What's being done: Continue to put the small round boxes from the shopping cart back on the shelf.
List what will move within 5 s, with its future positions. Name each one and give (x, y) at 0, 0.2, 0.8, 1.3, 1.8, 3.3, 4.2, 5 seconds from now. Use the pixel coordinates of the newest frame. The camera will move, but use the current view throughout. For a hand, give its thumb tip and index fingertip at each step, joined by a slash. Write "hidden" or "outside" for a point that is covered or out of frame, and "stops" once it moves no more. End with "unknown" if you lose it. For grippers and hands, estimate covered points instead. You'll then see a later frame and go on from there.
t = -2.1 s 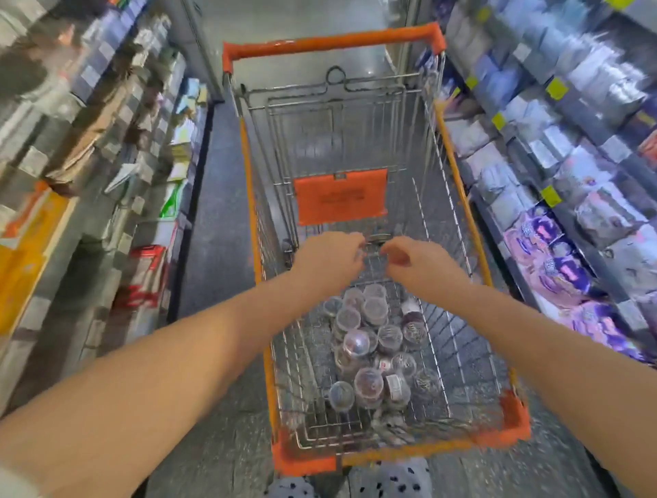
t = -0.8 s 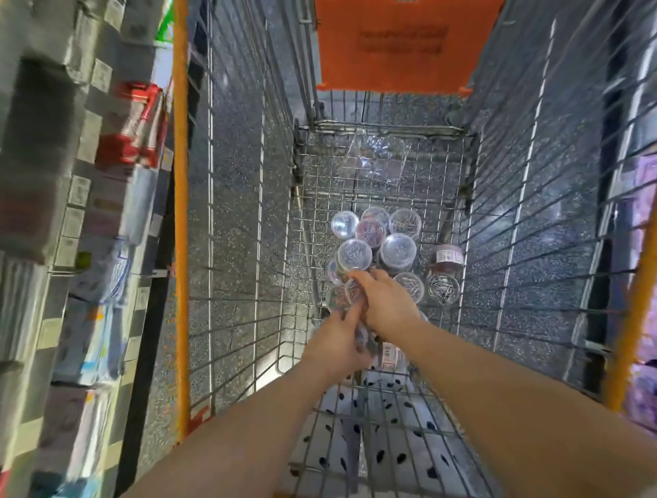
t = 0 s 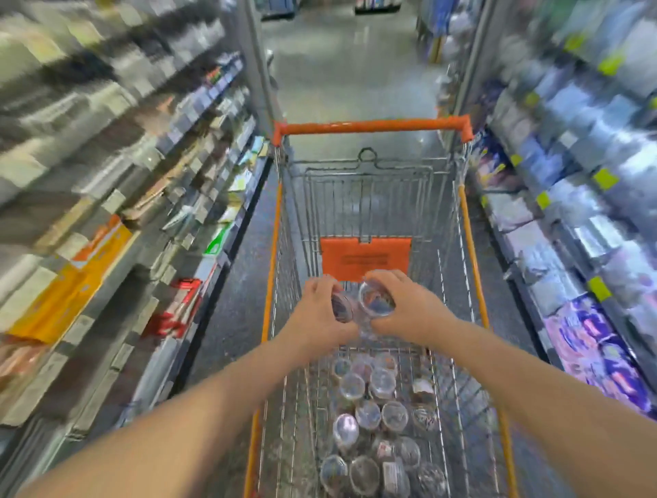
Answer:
small round clear box of clips: (342, 306) (319, 254) hidden hidden hidden hidden hidden hidden
small round clear box of clips: (376, 299) (367, 251) outside hidden hidden hidden hidden hidden
left hand: (358, 321)/(343, 291) (343, 269)/(327, 237) unknown
right hand: (367, 322)/(361, 275) (353, 281)/(347, 223) unknown

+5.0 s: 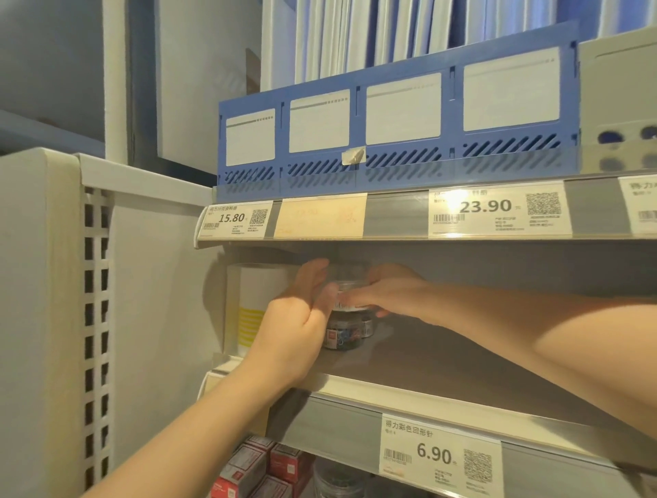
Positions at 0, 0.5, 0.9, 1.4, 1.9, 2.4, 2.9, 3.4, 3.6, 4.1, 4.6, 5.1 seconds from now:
left hand: (330, 285)/(328, 256) (321, 289)/(328, 277) (321, 302)/(329, 280) (315, 307)/(327, 280) (325, 307)/(332, 283) (367, 313)/(358, 337) outside unknown
right hand: (333, 299)/(346, 296) (333, 327)/(352, 289) (333, 325)/(349, 297) (328, 320)/(346, 298) (325, 319)/(330, 306) (403, 321)/(407, 324) outside unknown

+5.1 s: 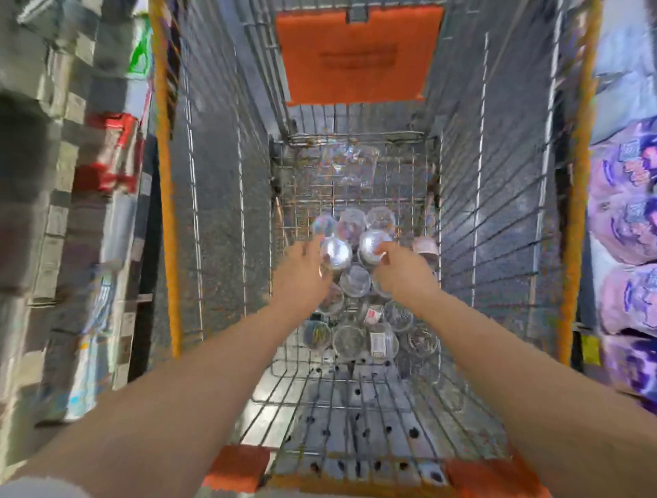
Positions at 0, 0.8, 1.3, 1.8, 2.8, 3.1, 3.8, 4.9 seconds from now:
small round clear box of colored clips: (330, 299) (314, 294) (293, 311) (300, 295) hidden hidden hidden hidden
small round clear box of colored clips: (316, 335) (316, 335) (321, 321) (325, 306) hidden hidden hidden hidden
left hand: (330, 268)/(322, 230) (324, 304)/(306, 281) (301, 320)/(281, 297) (313, 305)/(284, 279) unknown
right hand: (380, 266)/(374, 253) (346, 325)/(351, 289) (320, 343)/(312, 314) (316, 323)/(314, 301) unknown

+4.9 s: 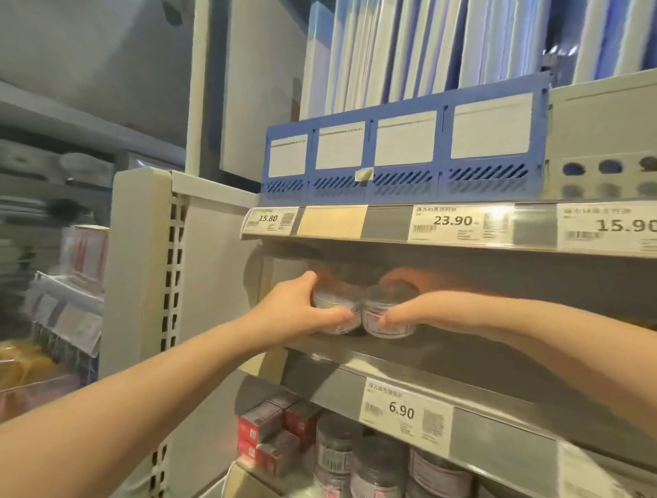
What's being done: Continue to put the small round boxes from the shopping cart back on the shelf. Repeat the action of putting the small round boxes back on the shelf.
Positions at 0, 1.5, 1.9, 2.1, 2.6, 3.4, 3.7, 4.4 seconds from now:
small round clear box of colored clips: (337, 309) (336, 331) stops
small round clear box of colored clips: (389, 311) (337, 297) (335, 310) stops
left hand: (352, 312)/(332, 291) (321, 320)/(311, 290) (337, 297)/(338, 298) (354, 292)/(358, 300) unknown
right hand: (370, 318)/(370, 280) (322, 299)/(343, 276) (344, 294)/(350, 289) (362, 297)/(364, 302) unknown

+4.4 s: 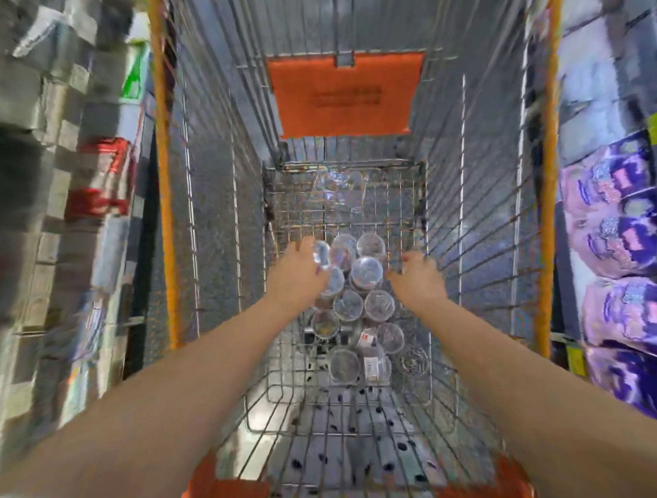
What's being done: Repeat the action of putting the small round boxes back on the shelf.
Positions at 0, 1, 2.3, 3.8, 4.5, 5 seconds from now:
small round clear box of colored clips: (325, 324) hidden (301, 295) hidden hidden hidden
left hand: (326, 263)/(314, 242) (330, 313)/(304, 293) (317, 303)/(300, 270) unknown
right hand: (388, 269)/(402, 260) (309, 298)/(308, 277) (332, 263)/(342, 228) unknown

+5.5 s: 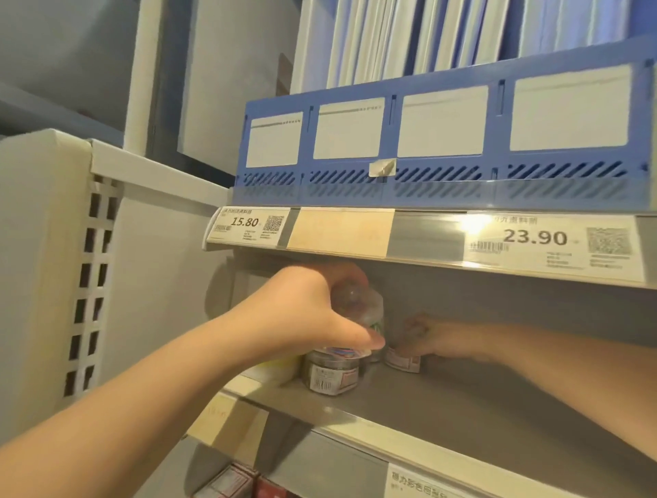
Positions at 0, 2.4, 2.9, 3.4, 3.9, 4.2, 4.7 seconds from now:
small round clear box of colored clips: (356, 319) (411, 324) (410, 325) (409, 338) (409, 338) hidden hidden
left hand: (380, 339)/(375, 292) (372, 330)/(391, 303) (371, 325)/(391, 303) (380, 324)/(400, 308) outside unknown
right hand: (392, 354)/(396, 329) (396, 348)/(395, 303) (395, 351)/(404, 303) (425, 330)/(435, 299) outside unknown

